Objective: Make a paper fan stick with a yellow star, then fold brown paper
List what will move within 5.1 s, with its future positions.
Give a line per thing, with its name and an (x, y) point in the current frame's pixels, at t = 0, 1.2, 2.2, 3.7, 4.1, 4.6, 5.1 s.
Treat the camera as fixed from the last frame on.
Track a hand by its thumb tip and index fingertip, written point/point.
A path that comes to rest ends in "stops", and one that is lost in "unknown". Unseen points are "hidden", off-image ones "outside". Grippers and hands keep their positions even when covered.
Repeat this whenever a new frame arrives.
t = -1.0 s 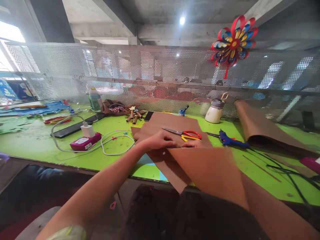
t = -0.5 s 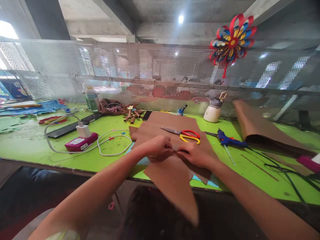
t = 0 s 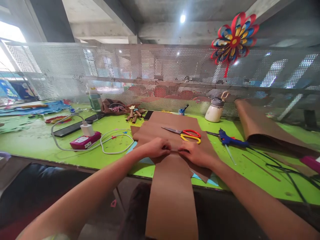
long brown paper strip: (173, 190) (174, 192) (174, 189) (171, 185) (181, 182) (178, 185) (177, 186)
left hand: (169, 153)/(169, 153) (171, 153)/(172, 153) (161, 153)/(165, 154) (169, 146)/(165, 151) (176, 144)/(170, 151) (177, 148)/(176, 153) (177, 150)/(176, 154)
right hand: (180, 152)/(178, 154) (177, 153)/(178, 154) (182, 154)/(181, 156) (183, 152)/(184, 156) (185, 148)/(183, 150) (178, 148)/(177, 148) (179, 149)/(181, 154)

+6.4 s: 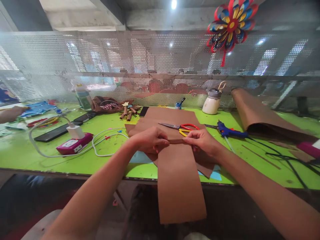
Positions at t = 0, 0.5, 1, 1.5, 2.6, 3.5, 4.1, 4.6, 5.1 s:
long brown paper strip: (180, 179) (180, 178) (173, 180) (172, 184) (170, 181) (183, 182) (201, 177) (177, 186) (182, 189)
left hand: (170, 145)/(164, 149) (167, 140)/(164, 146) (167, 142)/(165, 145) (169, 142)/(168, 147) (168, 146)/(169, 148) (174, 150)/(176, 150) (172, 132)/(175, 140) (173, 150)/(172, 151) (172, 150)/(173, 151)
right hand: (184, 140)/(188, 144) (184, 138)/(188, 142) (181, 144)/(180, 146) (180, 146)/(178, 149) (178, 146)/(181, 152) (182, 153)/(177, 147) (180, 146)/(175, 146) (178, 150)/(178, 150) (178, 150)/(178, 151)

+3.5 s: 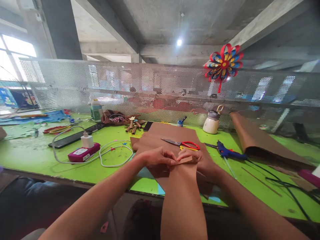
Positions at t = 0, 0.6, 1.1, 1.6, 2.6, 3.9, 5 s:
long brown paper strip: (183, 199) (201, 195) (177, 205) (182, 209) (183, 197) (182, 211) (183, 206)
left hand: (176, 165)/(178, 166) (174, 148)/(177, 156) (175, 166)/(174, 167) (174, 166)/(175, 167) (167, 172)/(171, 170) (170, 167)/(170, 168) (176, 167)/(173, 167)
right hand: (183, 169)/(179, 163) (182, 162)/(177, 162) (180, 166)/(179, 167) (180, 166)/(179, 167) (190, 169)/(187, 171) (187, 171)/(185, 169) (186, 166)/(187, 171)

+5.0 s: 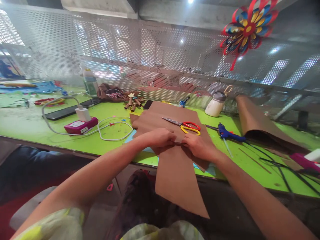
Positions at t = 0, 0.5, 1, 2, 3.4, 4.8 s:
long brown paper strip: (178, 176) (178, 177) (181, 173) (185, 177) (184, 175) (182, 178)
left hand: (174, 144)/(171, 144) (176, 145)/(174, 144) (167, 145)/(169, 145) (171, 141)/(171, 142) (178, 137)/(177, 142) (178, 139)/(174, 144)
right hand: (184, 144)/(185, 148) (180, 145)/(181, 146) (184, 145)/(184, 147) (182, 143)/(177, 140) (186, 132)/(183, 138) (185, 137)/(183, 140)

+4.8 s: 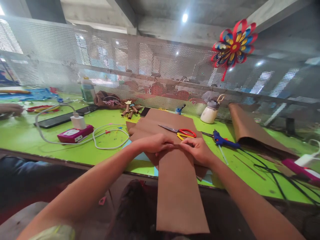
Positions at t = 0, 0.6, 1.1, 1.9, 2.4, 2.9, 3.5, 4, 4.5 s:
long brown paper strip: (179, 188) (180, 180) (181, 189) (169, 179) (168, 186) (170, 184) (171, 187) (179, 187) (182, 178)
left hand: (175, 147)/(171, 152) (170, 144)/(166, 149) (173, 147)/(174, 150) (174, 138)/(173, 144) (171, 151)/(171, 153) (167, 152)/(169, 154) (166, 154)/(168, 155) (167, 153)/(169, 155) (173, 146)/(174, 150)
right hand: (181, 145)/(180, 148) (186, 140)/(186, 145) (188, 148)/(180, 137) (177, 149)/(175, 150) (175, 152)/(175, 154) (182, 153)/(180, 156) (187, 156)/(183, 158) (187, 152)/(182, 154) (184, 146)/(177, 145)

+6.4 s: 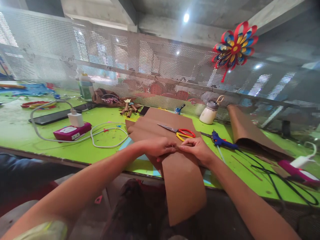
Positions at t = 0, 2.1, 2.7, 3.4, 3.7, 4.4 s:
long brown paper strip: (183, 183) (167, 156) (172, 181) (178, 173) (176, 179) (178, 175)
left hand: (180, 152)/(177, 155) (170, 132)/(168, 137) (172, 151)/(171, 152) (171, 153)/(169, 153) (171, 153)/(169, 154) (165, 156)/(167, 154)
right hand: (180, 148)/(181, 149) (178, 149)/(175, 148) (174, 153)/(173, 153) (176, 153)/(177, 155) (179, 154)/(180, 156) (185, 156)/(183, 158)

